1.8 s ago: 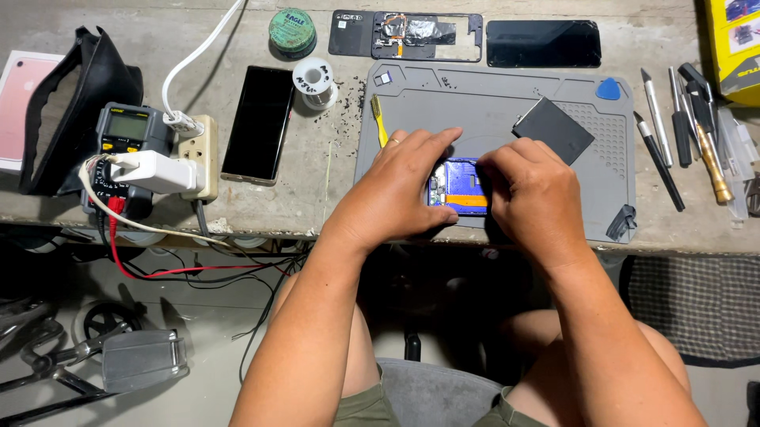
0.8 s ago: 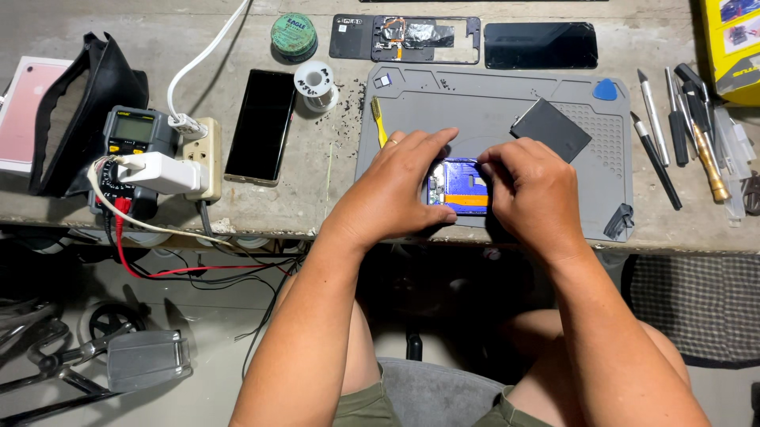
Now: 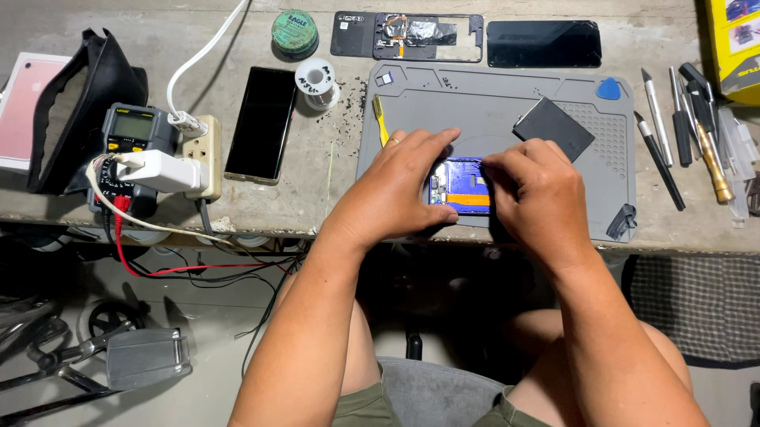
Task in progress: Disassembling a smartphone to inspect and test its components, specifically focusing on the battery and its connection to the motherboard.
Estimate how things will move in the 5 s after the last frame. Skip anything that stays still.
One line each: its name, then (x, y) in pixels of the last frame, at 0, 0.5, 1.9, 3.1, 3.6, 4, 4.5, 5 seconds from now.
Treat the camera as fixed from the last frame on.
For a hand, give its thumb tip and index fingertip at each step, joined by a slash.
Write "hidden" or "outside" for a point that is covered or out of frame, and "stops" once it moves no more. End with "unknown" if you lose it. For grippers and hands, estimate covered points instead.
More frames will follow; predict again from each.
left hand: (455, 224)/(455, 133) (452, 224)/(454, 132) (457, 224)/(455, 130) (460, 159)/(467, 158) (457, 156)/(459, 159) stops

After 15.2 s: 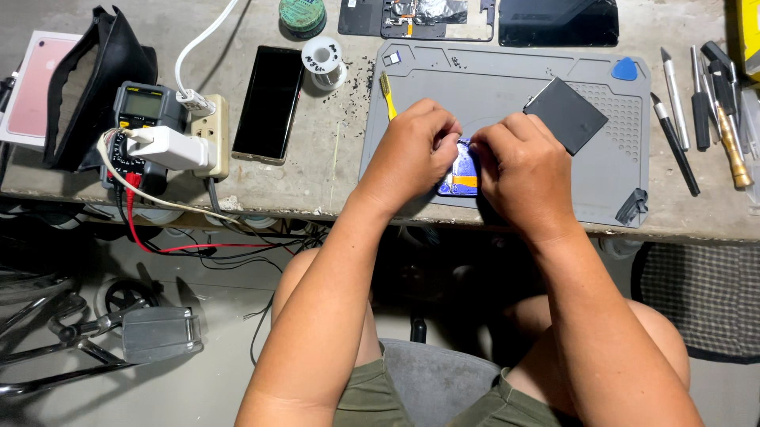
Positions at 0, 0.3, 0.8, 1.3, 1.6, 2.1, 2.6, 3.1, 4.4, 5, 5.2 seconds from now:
left hand: (454, 135)/(455, 137) (453, 135)/(454, 137) (451, 136)/(454, 138) (456, 135)/(457, 139) (453, 135)/(454, 138) (450, 135)/(451, 137) (446, 133)/(449, 135) (446, 135)/(447, 136) (455, 138)/(448, 140) (449, 133)/(440, 138) (448, 132)/(440, 137)

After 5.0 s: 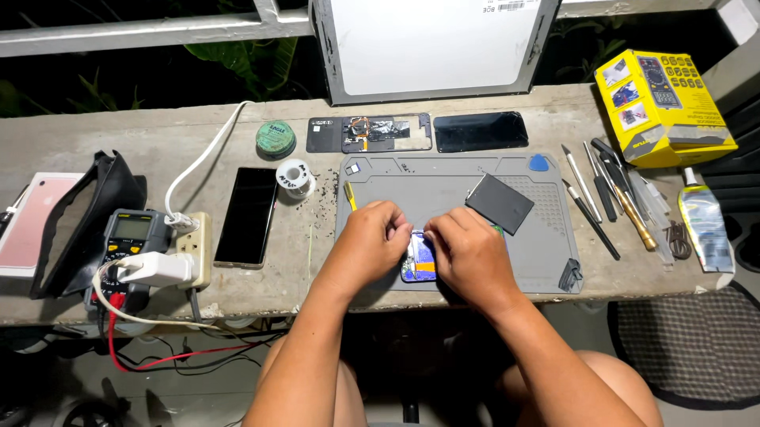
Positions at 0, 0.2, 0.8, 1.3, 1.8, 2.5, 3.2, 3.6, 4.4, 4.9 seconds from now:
thin metal tweezers: hidden hidden hidden hidden hidden (423, 221) (422, 220) (426, 215) (425, 229) (421, 237)
left hand: (407, 227)/(400, 232) (406, 226)/(400, 231) (402, 221)/(398, 229) (403, 220)/(397, 227) (402, 219)/(395, 226) (395, 215)/(395, 220) (319, 198)/(317, 193) (318, 198)/(319, 202) (412, 284)/(397, 234) (406, 283)/(399, 232)

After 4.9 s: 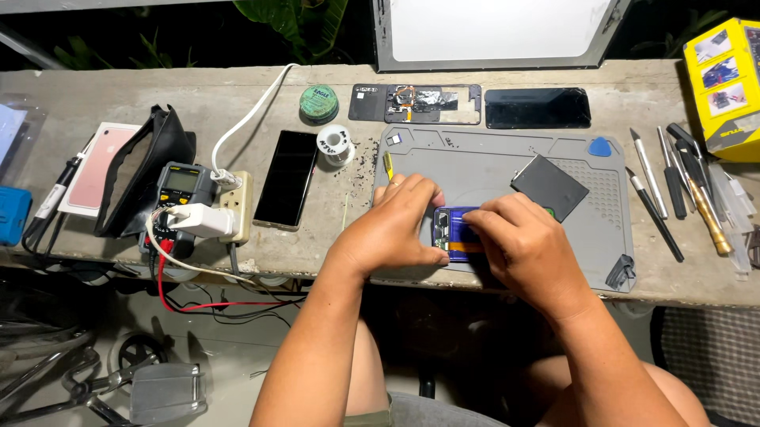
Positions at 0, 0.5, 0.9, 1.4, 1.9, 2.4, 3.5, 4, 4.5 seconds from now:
opened blue phone chassis with orange flex cable: (461, 235) (465, 235) (488, 235) stops
thin metal tweezers: (461, 215) (470, 208) (532, 188) (536, 200) (516, 208) (508, 209) (504, 212) stops
left hand: (439, 261)/(437, 209) (440, 261)/(438, 208) (443, 264)/(436, 212) (443, 263)/(437, 212) (442, 263)/(439, 208) (443, 262)/(440, 209) (470, 286)/(478, 207) stops
right hand: (479, 216)/(470, 221) (489, 210)/(480, 214) (548, 191)/(542, 188) (555, 208)/(548, 205) (531, 215)/(524, 210) (524, 214)/(518, 211) (521, 218)/(513, 216) stops

